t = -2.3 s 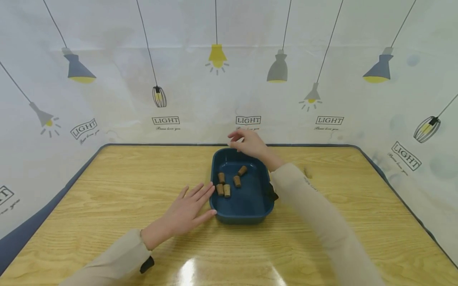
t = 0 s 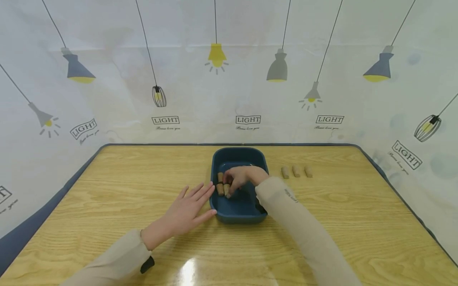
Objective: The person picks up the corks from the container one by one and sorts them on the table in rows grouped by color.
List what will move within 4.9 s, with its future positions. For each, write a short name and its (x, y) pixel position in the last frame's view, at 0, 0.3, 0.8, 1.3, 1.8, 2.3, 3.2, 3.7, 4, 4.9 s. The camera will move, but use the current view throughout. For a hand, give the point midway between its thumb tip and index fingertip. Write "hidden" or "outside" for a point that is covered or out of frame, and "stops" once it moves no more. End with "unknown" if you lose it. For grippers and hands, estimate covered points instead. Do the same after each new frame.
light tan cork: (227, 189) (227, 188) (227, 183) (227, 172) (240, 170) (264, 165) (302, 171) (318, 173) (326, 175) (323, 170)
right hand: (226, 188) (227, 187) (227, 182) (228, 173) (240, 169) (261, 165) (298, 169) (313, 171) (321, 172) (319, 169)

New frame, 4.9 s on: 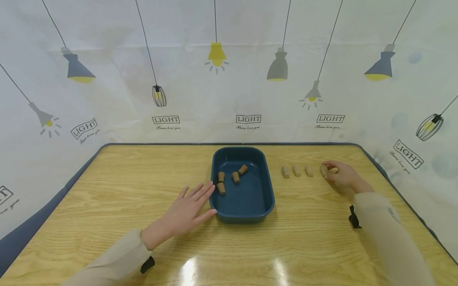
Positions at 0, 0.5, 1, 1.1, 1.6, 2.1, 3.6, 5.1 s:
right hand: (320, 168) (318, 167) (316, 168) (316, 168) (317, 167) (311, 153) (228, 146) (235, 174)

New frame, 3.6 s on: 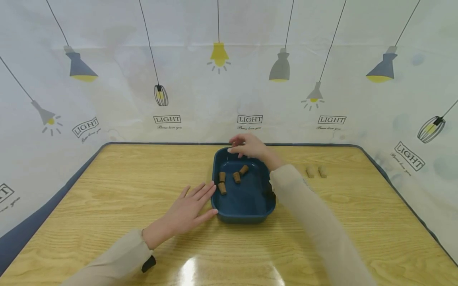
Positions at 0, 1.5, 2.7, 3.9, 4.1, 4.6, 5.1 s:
dark brown cork: (237, 177) (237, 177) (232, 163) (258, 166) (265, 168) (281, 172) (289, 181)
right hand: (229, 146) (236, 174) (232, 163) (256, 165) (262, 168) (278, 171) (286, 180)

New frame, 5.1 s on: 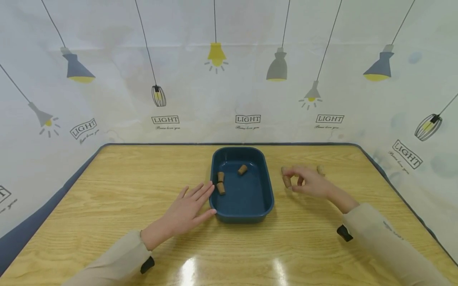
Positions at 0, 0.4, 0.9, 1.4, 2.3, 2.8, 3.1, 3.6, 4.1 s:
right hand: (284, 179) (287, 184) (287, 185) (287, 186) (284, 164) (261, 147) (248, 144) (240, 142) (238, 150)

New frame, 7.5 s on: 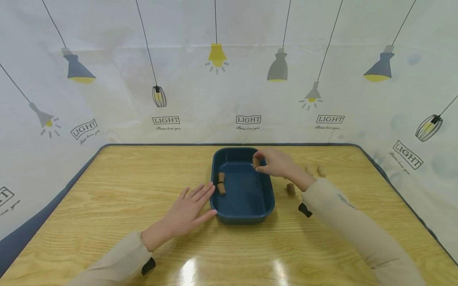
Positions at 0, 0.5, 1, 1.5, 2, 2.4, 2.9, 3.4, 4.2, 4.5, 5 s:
dark brown cork: (255, 162) (270, 167) (285, 173) (293, 180) (301, 186) stops
right hand: (254, 163) (268, 167) (282, 172) (289, 179) (298, 183) (300, 185) (300, 185) (300, 185) (293, 168) (280, 156) (249, 147)

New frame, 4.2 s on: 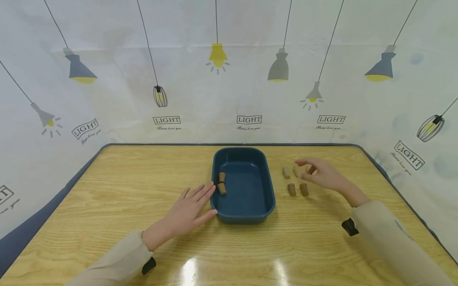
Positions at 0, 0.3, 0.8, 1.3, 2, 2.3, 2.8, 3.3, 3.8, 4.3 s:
right hand: (294, 168) (280, 156) (250, 147) (230, 152) (221, 167) (221, 171) (222, 175) (221, 174) (220, 173) (223, 168)

